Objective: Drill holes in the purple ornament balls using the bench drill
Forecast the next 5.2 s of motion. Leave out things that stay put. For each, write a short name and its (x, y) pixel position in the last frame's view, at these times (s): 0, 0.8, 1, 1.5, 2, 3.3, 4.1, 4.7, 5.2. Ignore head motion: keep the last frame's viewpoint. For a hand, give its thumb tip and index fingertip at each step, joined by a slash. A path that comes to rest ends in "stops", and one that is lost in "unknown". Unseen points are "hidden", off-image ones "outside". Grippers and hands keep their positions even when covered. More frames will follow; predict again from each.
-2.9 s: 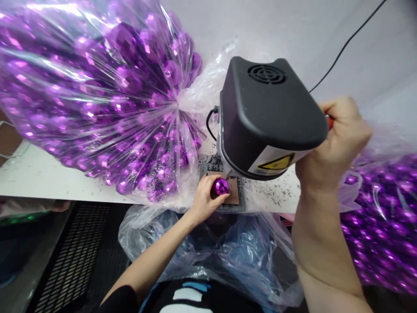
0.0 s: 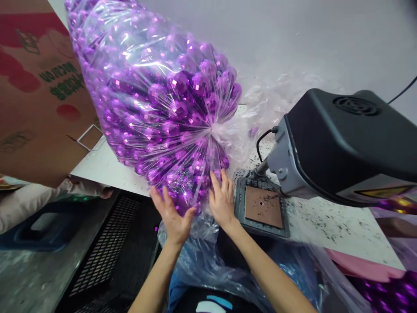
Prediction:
large clear bag of purple balls: (156, 100) (155, 98) (155, 101) (156, 101) (166, 111) stops
drill feed lever with red knob: hidden outside outside outside outside outside outside outside (385, 245)
purple faceted ornament ball: hidden hidden hidden hidden (208, 186) (259, 196) (268, 201) stops
left hand: (184, 199)/(155, 183) (192, 190)/(179, 177) (216, 195)/(202, 177) (190, 178)/(190, 178) (196, 188)/(201, 180) (266, 199)/(258, 188) (274, 207)/(270, 191) (277, 208)/(273, 195) (276, 208)/(274, 197)
right hand: (213, 190)/(212, 170) (222, 175)/(228, 163) (218, 188)/(218, 172) (219, 190)/(220, 176) (207, 193)/(214, 180) (285, 232)/(277, 227) outside/(399, 139) (383, 214)/(375, 204) (354, 225)/(347, 219)

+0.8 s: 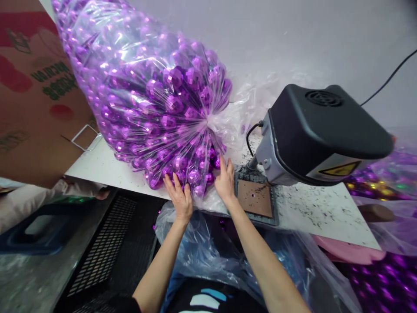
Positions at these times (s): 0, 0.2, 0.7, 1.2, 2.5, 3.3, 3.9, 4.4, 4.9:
large clear bag of purple balls: (149, 97) (149, 99) (150, 100) (160, 110) stops
drill feed lever with red knob: (393, 140) (393, 140) (393, 140) (393, 140) (393, 140) (393, 142) (381, 204) (352, 220) (342, 224)
purple faceted ornament ball: hidden hidden hidden (202, 181) (250, 188) (258, 193) stops
left hand: (187, 185)/(173, 174) (209, 188)/(195, 172) (184, 173)/(184, 173) (190, 183)/(195, 175) (256, 191)/(250, 182) (264, 198)/(260, 184) (266, 199)/(263, 187) stops
right hand: (215, 171)/(221, 158) (212, 182)/(211, 168) (212, 184)/(214, 171) (201, 187)/(207, 175) (273, 220)/(266, 216) (399, 124)/(362, 128) (349, 193)/(343, 185) (328, 206)/(323, 201) (316, 206)/(317, 210)

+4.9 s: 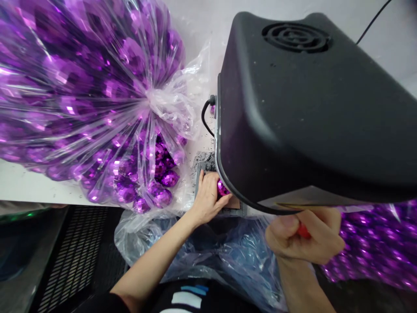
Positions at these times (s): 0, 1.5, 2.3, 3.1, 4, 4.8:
drill feed lever with red knob: (304, 230) hidden (387, 121) (383, 121) hidden (303, 229)
purple faceted ornament ball: hidden hidden (207, 188) (221, 186) stops
left hand: (231, 194)/(229, 180) (178, 190)/(184, 183) (207, 188)/(209, 178) (229, 194)/(223, 178) (232, 194)/(228, 184) (232, 195)/(228, 180)

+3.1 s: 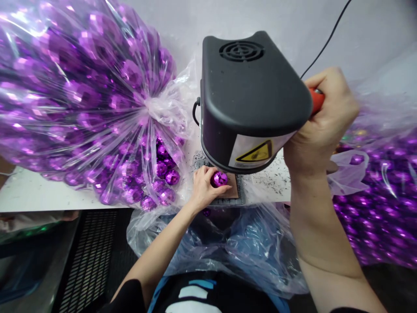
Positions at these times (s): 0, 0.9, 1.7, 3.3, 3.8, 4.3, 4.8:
drill feed lever with red knob: (316, 101) hidden (284, 198) hidden hidden hidden (323, 97)
purple faceted ornament ball: hidden hidden hidden hidden hidden (169, 197) (201, 188)

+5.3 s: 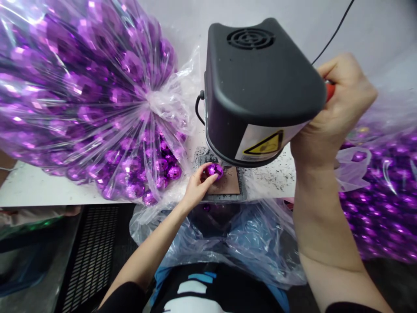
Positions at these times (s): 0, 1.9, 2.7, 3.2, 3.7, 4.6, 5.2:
drill feed lever with red knob: (329, 90) (295, 191) (275, 192) hidden hidden (331, 93) (332, 91)
purple faceted ornament ball: (214, 172) (222, 176) (220, 179) (219, 177) hidden hidden hidden
purple faceted ornament ball: hidden hidden hidden hidden (173, 174) (210, 177) (222, 176)
left hand: (217, 174)/(214, 166) (228, 180)/(226, 169) (228, 180)/(225, 167) (225, 185)/(219, 171) (177, 179)/(182, 171) (217, 180)/(209, 168) (229, 180)/(223, 169)
right hand: (299, 65)/(305, 94) (273, 182)/(273, 176) (261, 183)/(259, 177) (331, 74)/(303, 110) (308, 81)/(298, 108) (303, 64)/(301, 99) (303, 67)/(305, 102)

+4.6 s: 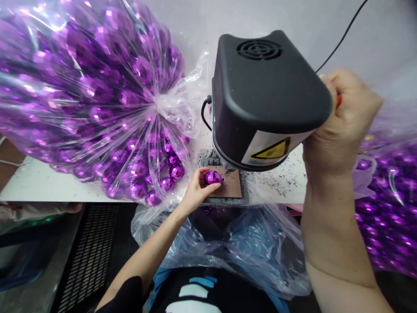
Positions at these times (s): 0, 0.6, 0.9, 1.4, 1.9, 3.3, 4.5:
drill feed lever with red knob: (338, 101) (339, 100) (341, 98) (310, 190) (297, 197) (334, 102) (334, 100)
purple faceted ornament ball: (212, 179) (225, 179) (225, 179) (224, 181) (222, 183) (217, 186) hidden
left hand: (220, 183)/(212, 170) (231, 183)/(225, 172) (231, 184)/(229, 173) (232, 184)/(231, 175) (232, 185)/(232, 176) (226, 193)/(219, 179) (206, 181)/(205, 173)
right hand: (311, 73)/(307, 106) (311, 76)/(312, 108) (311, 77)/(315, 109) (283, 182)/(286, 175) (278, 185)/(274, 182) (337, 70)/(317, 114) (335, 65)/(311, 108)

